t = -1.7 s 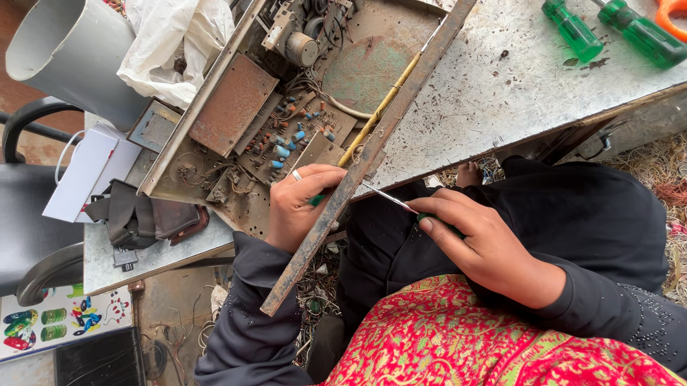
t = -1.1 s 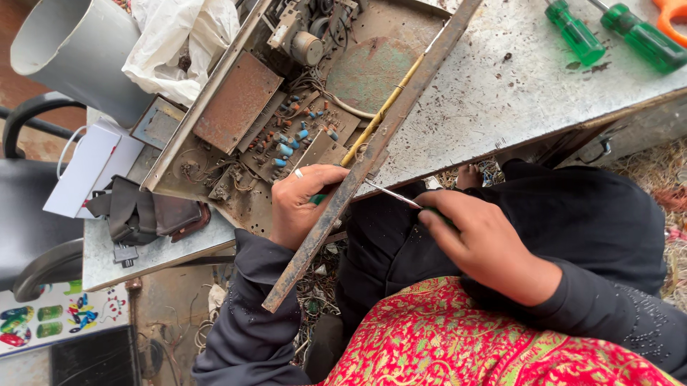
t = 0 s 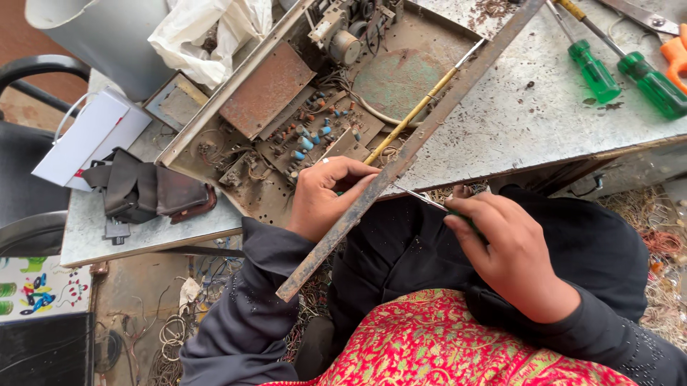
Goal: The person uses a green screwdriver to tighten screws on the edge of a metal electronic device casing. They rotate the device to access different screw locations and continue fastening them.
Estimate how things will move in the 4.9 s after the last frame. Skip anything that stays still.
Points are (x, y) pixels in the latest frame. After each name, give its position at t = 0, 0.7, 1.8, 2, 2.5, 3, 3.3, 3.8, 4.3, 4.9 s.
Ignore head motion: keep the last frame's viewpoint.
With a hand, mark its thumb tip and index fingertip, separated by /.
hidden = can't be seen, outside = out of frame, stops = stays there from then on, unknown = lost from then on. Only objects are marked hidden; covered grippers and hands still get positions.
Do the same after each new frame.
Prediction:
right hand: (450, 221)/(456, 204) (447, 224)/(452, 205) (450, 227)/(452, 204) (449, 227)/(451, 206) (454, 220)/(433, 220) (452, 219)/(429, 221) (453, 218)/(432, 216) (450, 223)/(441, 201) stops

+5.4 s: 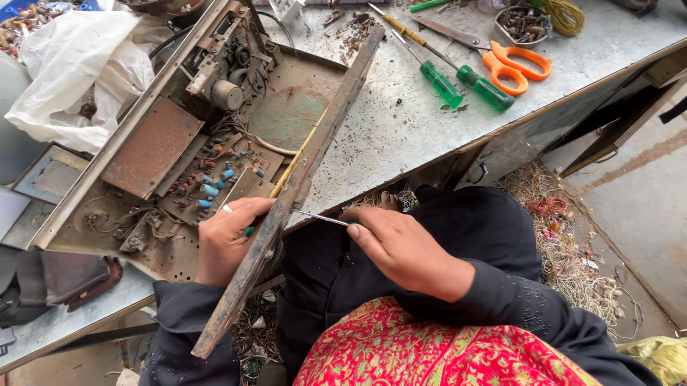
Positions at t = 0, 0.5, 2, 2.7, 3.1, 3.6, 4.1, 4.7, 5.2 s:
small green-handled screwdriver: (350, 225) (351, 221) (351, 220) (359, 223) (352, 221) (352, 223) (357, 220) (334, 211) (324, 207)
left hand: (274, 220)/(270, 201) (273, 215)/(270, 199) (277, 221)/(274, 197) (282, 215)/(280, 195) (281, 213)/(280, 196) (278, 209)/(283, 196) (272, 206)/(274, 199) (276, 213)/(279, 201) (270, 213)/(283, 210)
right hand: (353, 233)/(346, 218) (348, 235)/(360, 218) (360, 234)/(351, 212) (359, 231)/(359, 214) (352, 231)/(350, 211) (352, 234)/(353, 217) (355, 233)/(356, 217) (317, 222)/(315, 214) (305, 216)/(310, 211)

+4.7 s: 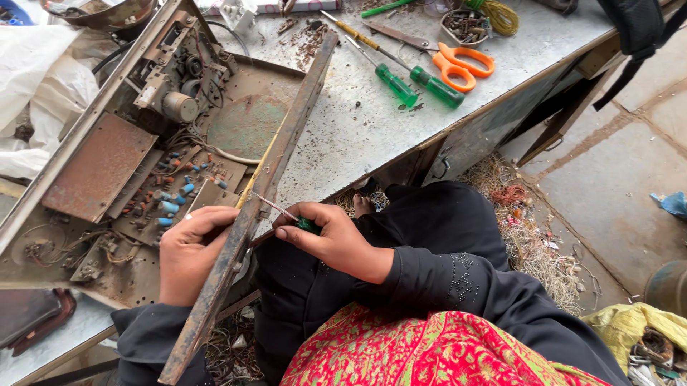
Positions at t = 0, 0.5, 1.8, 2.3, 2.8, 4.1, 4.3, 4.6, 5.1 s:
small green-handled screwdriver: (297, 220) (287, 217) (286, 244) (351, 149) (335, 204) (324, 221) stops
left hand: (238, 228)/(241, 216) (231, 229)/(245, 225) (243, 227)/(248, 217) (245, 229)/(247, 214) (231, 220)/(239, 206) (251, 196)/(253, 193) stops
right hand: (281, 233)/(278, 225) (269, 228)/(274, 223) (277, 234)/(275, 220) (332, 145)/(335, 133) (342, 216)/(328, 200) (333, 208)/(313, 226) stops

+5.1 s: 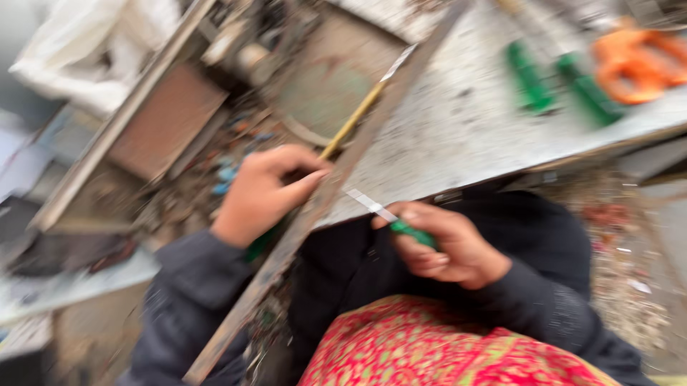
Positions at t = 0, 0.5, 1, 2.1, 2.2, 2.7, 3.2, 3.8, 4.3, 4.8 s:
small green-handled screwdriver: (395, 223) (397, 212) (403, 219) (403, 216) (400, 213) (403, 211) (407, 213) (409, 208) stops
left hand: (318, 178)/(319, 170) (312, 173)/(321, 163) (316, 169)/(324, 159) (328, 171)/(335, 161) (332, 169)/(340, 160) (320, 166)/(328, 157) (320, 166)/(327, 157) (327, 168)/(332, 156) (330, 170)/(338, 160) (331, 172)/(339, 162)
right hand: (407, 213)/(379, 224) (399, 232)/(387, 200) (418, 225)/(386, 212) (406, 230)/(394, 203) (407, 232)/(395, 204) (411, 223)/(397, 205) (408, 222)/(408, 211) (410, 223)/(411, 201) stops

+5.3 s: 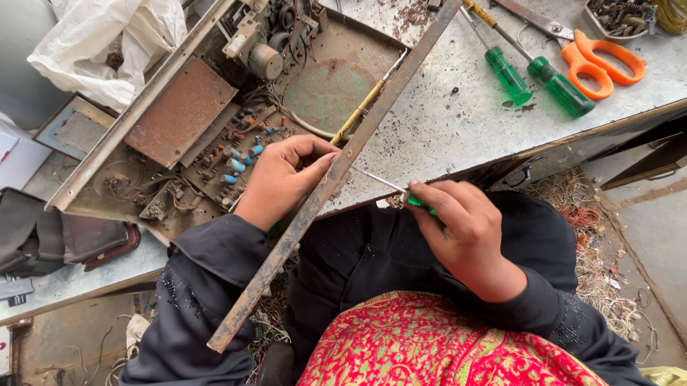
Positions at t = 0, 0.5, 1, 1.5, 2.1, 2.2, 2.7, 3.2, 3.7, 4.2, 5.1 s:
right hand: (410, 201)/(417, 185) (410, 202)/(416, 183) (407, 205)/(414, 186) (412, 206)/(417, 190) (411, 207)/(416, 185) (409, 208)/(416, 184) (410, 201)/(410, 184) (418, 200)/(416, 190) (420, 188)/(400, 204) (421, 194)/(397, 203) (407, 202)/(407, 184)

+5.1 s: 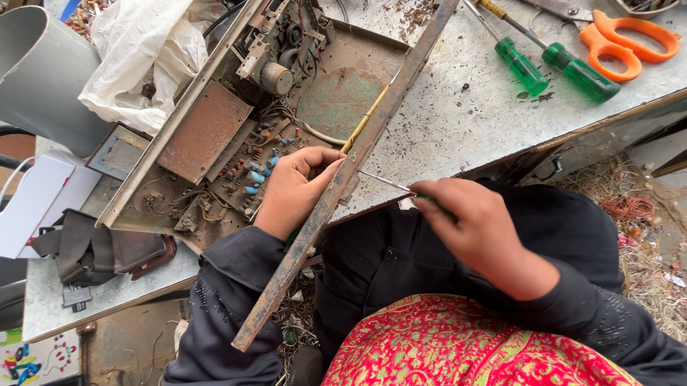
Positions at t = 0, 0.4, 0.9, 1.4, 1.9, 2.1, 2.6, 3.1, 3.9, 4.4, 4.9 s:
right hand: (418, 207)/(417, 189) (419, 202)/(426, 192) (417, 201)/(420, 185) (414, 206)/(415, 186) (419, 205)/(420, 184) (423, 204)/(423, 188) (421, 204)/(426, 190) (426, 206)/(423, 184) (429, 211)/(433, 192) (425, 208)/(433, 188) (425, 210)/(425, 192)

